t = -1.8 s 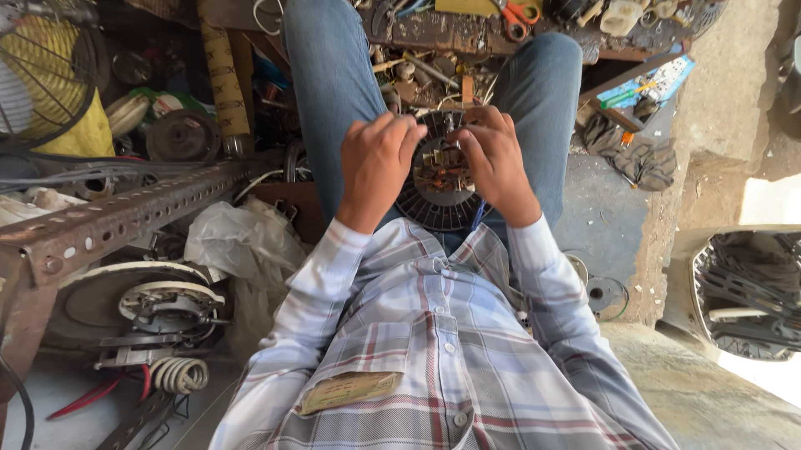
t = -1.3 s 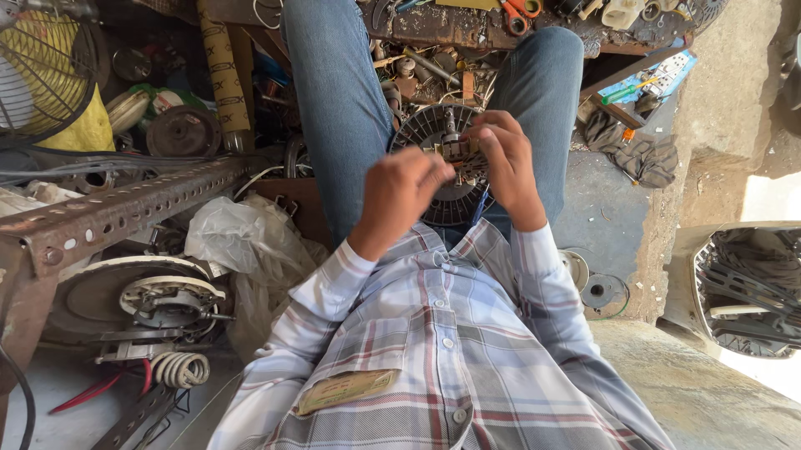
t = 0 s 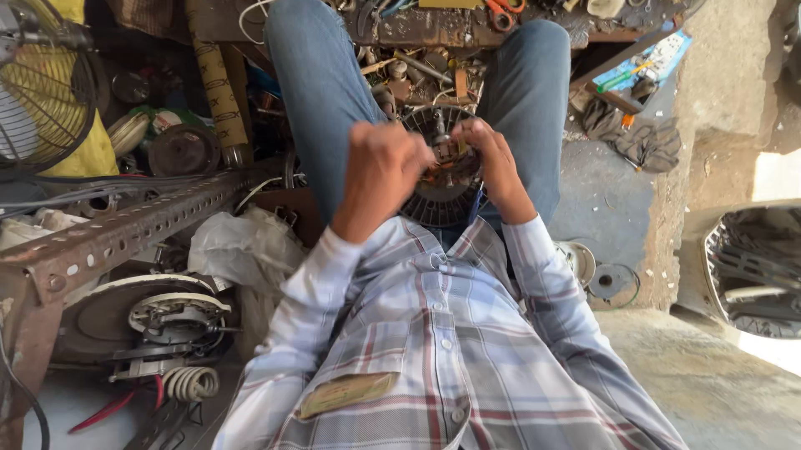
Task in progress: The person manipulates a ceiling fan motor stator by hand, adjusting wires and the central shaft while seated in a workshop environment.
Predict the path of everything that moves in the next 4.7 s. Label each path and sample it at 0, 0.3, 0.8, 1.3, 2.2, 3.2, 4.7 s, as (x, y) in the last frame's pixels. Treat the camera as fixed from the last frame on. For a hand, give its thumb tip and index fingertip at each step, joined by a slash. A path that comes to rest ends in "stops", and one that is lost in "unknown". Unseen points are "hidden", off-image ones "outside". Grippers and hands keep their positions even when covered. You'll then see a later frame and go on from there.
left hand: (434, 156)/(419, 159) (447, 214)/(442, 205) (448, 126)/(441, 128) (445, 203)/(439, 200) (429, 113)/(418, 118) (432, 111)/(422, 112) (441, 212)/(434, 217)
right hand: (479, 124)/(454, 136) (450, 196)/(440, 181) (461, 169)/(463, 170) (481, 130)/(464, 132) (480, 120)/(453, 142) (484, 136)/(455, 146) (475, 147)/(470, 140)

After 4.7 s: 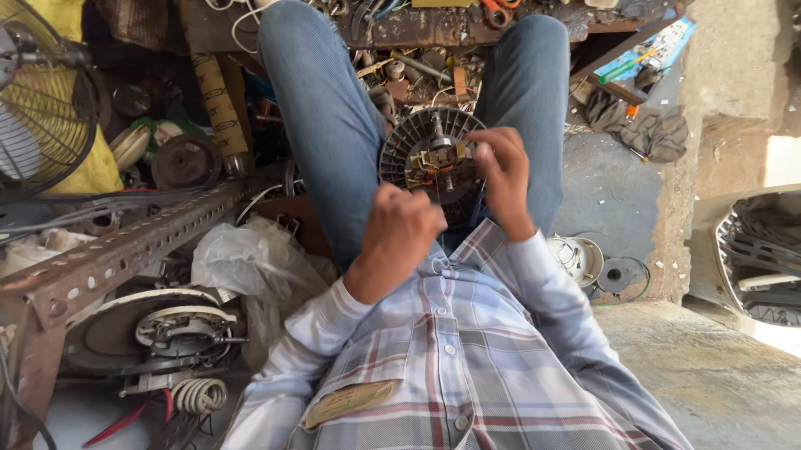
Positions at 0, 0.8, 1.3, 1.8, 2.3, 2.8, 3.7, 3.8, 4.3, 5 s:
ceiling fan motor stator with shaft: (441, 162) (438, 169) (442, 157) (448, 156) (445, 167) (441, 162) (447, 153) (461, 165) (448, 161) (447, 166)
left hand: (445, 215)/(437, 221) (439, 110)/(429, 109) (443, 202)/(431, 196) (454, 214)/(451, 207) (461, 118)/(449, 121) (452, 121)/(443, 119) (450, 182)/(447, 183) (460, 132)/(456, 134) (422, 152)/(412, 160) (467, 117)/(458, 118)
right hand: (476, 148)/(472, 140) (470, 163)/(472, 163) (478, 137)/(466, 141) (451, 194)/(445, 184) (462, 170)/(470, 173) (447, 163)/(469, 131) (455, 191)/(460, 181) (457, 183)/(463, 178) (476, 126)/(460, 135) (452, 182)/(454, 175)

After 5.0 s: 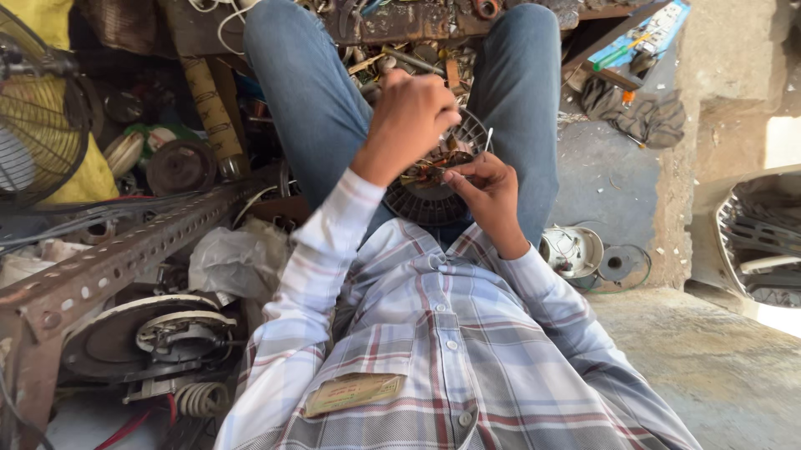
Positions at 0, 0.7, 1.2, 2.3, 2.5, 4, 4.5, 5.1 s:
ceiling fan motor stator with shaft: (441, 162) (434, 151) (423, 154) (423, 152) (424, 150) (466, 187) (472, 198) (455, 193)
left hand: (458, 111)/(449, 113) (428, 77)/(415, 83) (392, 100)/(383, 112) (396, 102)/(392, 107) (400, 100)/(396, 104) (478, 257)/(469, 250) (494, 179)/(482, 174) (463, 151)/(452, 147)
right hand: (447, 178)/(449, 171) (446, 166)/(451, 168) (435, 162)/(447, 142) (429, 157)/(441, 149) (434, 153)/(444, 147) (481, 227)/(469, 216) (465, 214)/(475, 211) (486, 170)/(486, 164)

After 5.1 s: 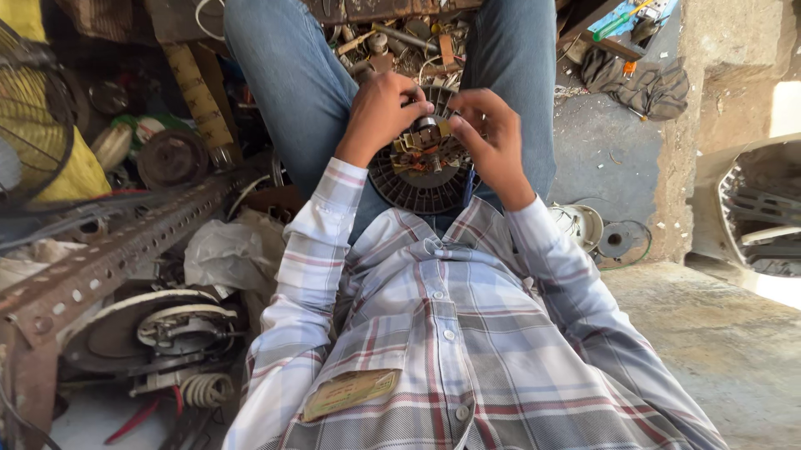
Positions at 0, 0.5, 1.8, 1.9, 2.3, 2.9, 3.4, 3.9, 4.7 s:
ceiling fan motor stator with shaft: (428, 148) (428, 133) (429, 129) (423, 133) (451, 145) (434, 140) (443, 136) (428, 140) (436, 137)
left hand: (435, 105)/(424, 102) (437, 184)/(428, 179) (432, 165)/(423, 163) (437, 184)/(432, 174) (444, 109)/(433, 111) (418, 154)/(408, 158) (435, 154)/(429, 162) (408, 93)/(393, 96) (442, 164)/(433, 176)
right hand: (455, 121)/(456, 116) (456, 104)/(444, 108) (457, 101)/(447, 115) (456, 142)/(452, 129) (444, 155)/(447, 149) (454, 102)/(442, 126) (441, 178)/(445, 166) (450, 98)/(429, 120) (441, 181)/(445, 171)

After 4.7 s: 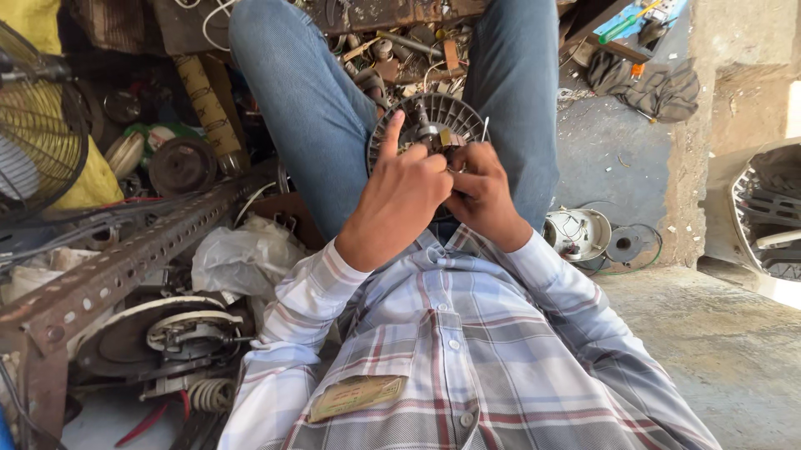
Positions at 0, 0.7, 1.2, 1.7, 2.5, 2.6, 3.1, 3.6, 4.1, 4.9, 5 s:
ceiling fan motor stator with shaft: (436, 149) (431, 164) (436, 157) (429, 163) (450, 158) (445, 157) (437, 153) (428, 156) stops
left hand: (440, 177)/(431, 189) (404, 132)/(389, 140) (431, 195)/(431, 200) (401, 101)/(393, 106) (442, 167)/(434, 174) (442, 134)/(431, 136) (418, 162)/(405, 167) (424, 192)/(421, 186) (367, 139)/(364, 136) (435, 212)/(429, 201) (438, 217)/(434, 202)
right hand: (441, 192)/(445, 183) (451, 121)/(436, 132) (447, 193)/(447, 192) (455, 140)/(446, 134) (445, 190)/(444, 182) (444, 177)/(449, 167) (449, 113)/(437, 131) (436, 192)/(426, 175) (444, 170)/(445, 161) (444, 182)/(436, 169) (441, 190)/(424, 182)

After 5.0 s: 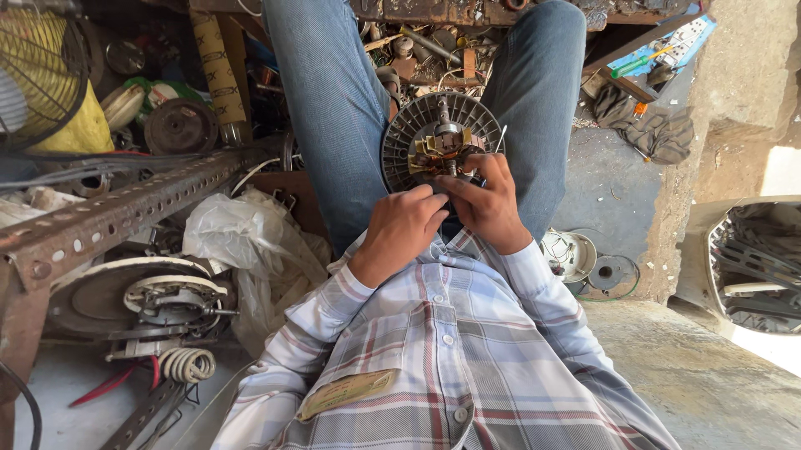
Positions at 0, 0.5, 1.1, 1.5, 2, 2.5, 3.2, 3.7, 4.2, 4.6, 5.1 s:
left hand: (449, 213)/(447, 199) (467, 108)/(451, 99) (433, 114)/(409, 114) (446, 207)/(438, 203) (443, 103)/(432, 101) (449, 197)/(443, 186) (438, 101)/(421, 102) (433, 173)/(431, 174) (440, 112)/(432, 112) (399, 100)/(391, 104) (402, 110)/(390, 119)
right hand: (453, 189)/(440, 177) (458, 171)/(462, 167) (477, 118)/(449, 134) (453, 188)/(445, 175) (474, 147)/(479, 157) (474, 143)/(480, 131) (471, 123)/(458, 135) (466, 174)/(470, 153) (480, 176)/(479, 167) (475, 163)/(477, 148) (441, 112)/(432, 131)

